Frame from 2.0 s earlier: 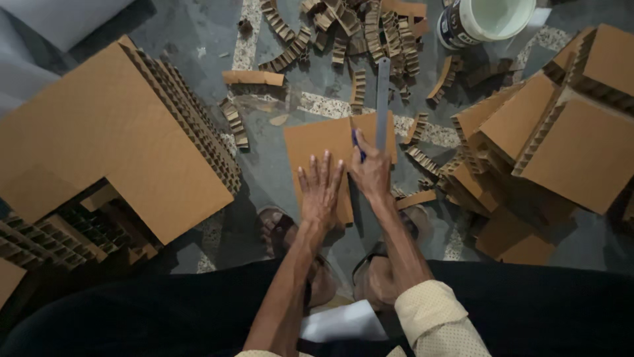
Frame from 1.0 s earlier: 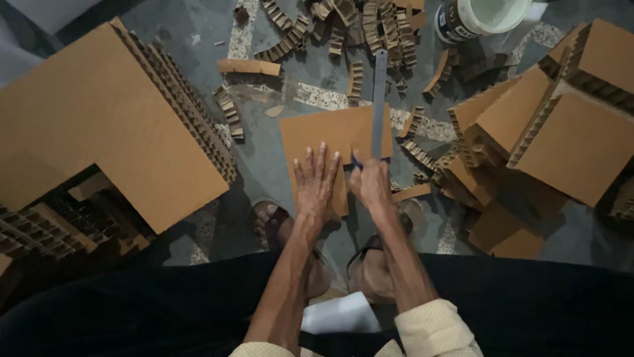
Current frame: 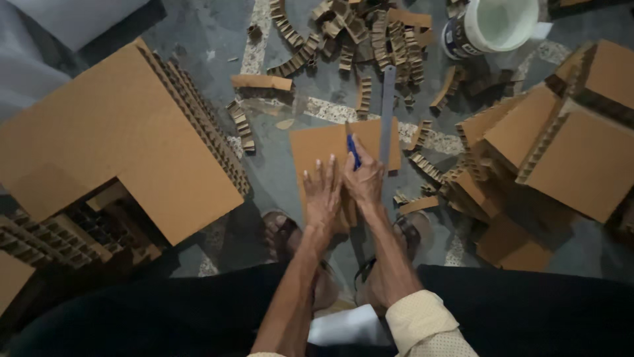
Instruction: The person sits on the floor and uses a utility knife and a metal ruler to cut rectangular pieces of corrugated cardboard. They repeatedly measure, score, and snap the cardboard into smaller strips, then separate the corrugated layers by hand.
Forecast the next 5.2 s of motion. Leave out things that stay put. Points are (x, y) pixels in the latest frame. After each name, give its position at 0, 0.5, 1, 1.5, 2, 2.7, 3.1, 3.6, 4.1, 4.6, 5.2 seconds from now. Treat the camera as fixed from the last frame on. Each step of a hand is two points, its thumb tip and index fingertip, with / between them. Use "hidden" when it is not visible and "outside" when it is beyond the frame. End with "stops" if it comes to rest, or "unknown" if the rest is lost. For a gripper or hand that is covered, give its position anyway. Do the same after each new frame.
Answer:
blue utility knife: (353, 148) (350, 143) (361, 189) (402, 192) (400, 187) (413, 168) stops
metal ruler: (386, 121) (387, 117) (388, 126) (388, 137) (421, 136) stops
L-shaped honeycomb cardboard piece: (337, 164) (336, 161) (337, 161) (341, 167) (342, 174) (342, 178) (351, 174) (367, 178) (363, 184) (358, 197) (363, 203)
left hand: (336, 191)/(340, 166) (334, 192)/(339, 169) (344, 220)/(343, 163) (354, 204)/(335, 153) (344, 163)/(312, 136) (321, 150)/(311, 160) (325, 149)/(313, 175) (355, 159)/(329, 147) (350, 154)/(305, 120) (352, 199)/(342, 184) (361, 205)/(349, 193)
right hand: (351, 152)/(355, 132) (351, 148)/(352, 134) (360, 194)/(359, 174) (376, 191)/(393, 190) (384, 191)/(400, 187) (368, 182)/(369, 191) (384, 184)/(378, 181) (397, 158)/(388, 176) (367, 165)/(373, 138) (356, 181)/(354, 157) (354, 154)/(351, 156)

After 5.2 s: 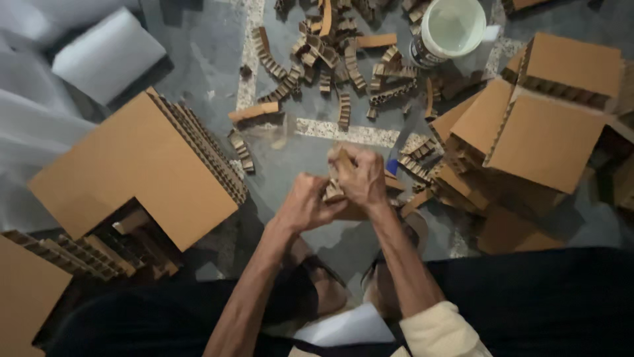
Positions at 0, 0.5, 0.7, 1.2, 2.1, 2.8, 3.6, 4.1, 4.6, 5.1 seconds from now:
L-shaped honeycomb cardboard piece: (347, 200) (342, 201) (342, 203) (335, 196) (331, 189) (330, 194) (328, 193) (331, 191) (328, 211) (335, 187)
narrow honeycomb cardboard strip: (343, 161) (343, 163) (343, 162) (342, 158) (347, 151) (346, 135) (357, 122) (437, 105) (390, 24) (390, 24)
left hand: (344, 202)/(332, 193) (337, 196)/(323, 184) (337, 194)/(325, 185) (320, 192)/(315, 181) (319, 191)/(318, 170) (320, 191)/(315, 174) (317, 191)/(310, 170) (305, 194)/(298, 171) (320, 207)/(324, 186) (335, 192)/(329, 174)
right hand: (332, 157)/(332, 161) (346, 172)/(345, 157) (352, 169)/(342, 164) (355, 184)/(352, 156) (350, 171)/(359, 141) (354, 172)/(358, 164) (376, 171)/(374, 164) (404, 153)/(403, 149) (336, 217)/(326, 133) (358, 176)/(358, 155)

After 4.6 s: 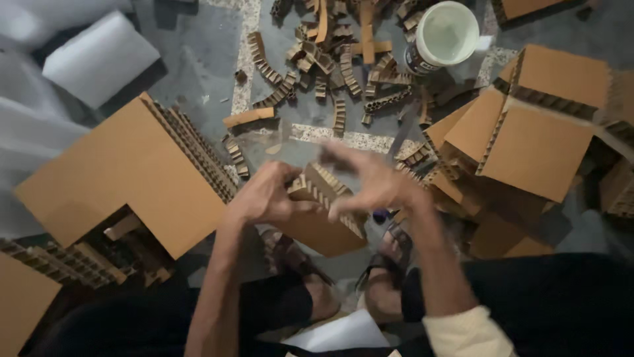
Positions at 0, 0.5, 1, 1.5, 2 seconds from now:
L-shaped honeycomb cardboard piece: (322, 213) (328, 189) (326, 195) (325, 204) (325, 209)
left hand: (314, 209)/(317, 188) (329, 194)/(322, 176) (331, 199)/(321, 191) (336, 220)/(334, 215) (348, 221)/(345, 205)
right hand: (330, 218)/(319, 136) (352, 178)/(351, 156) (357, 166)/(378, 145) (338, 198)/(333, 174) (341, 178)/(341, 172)

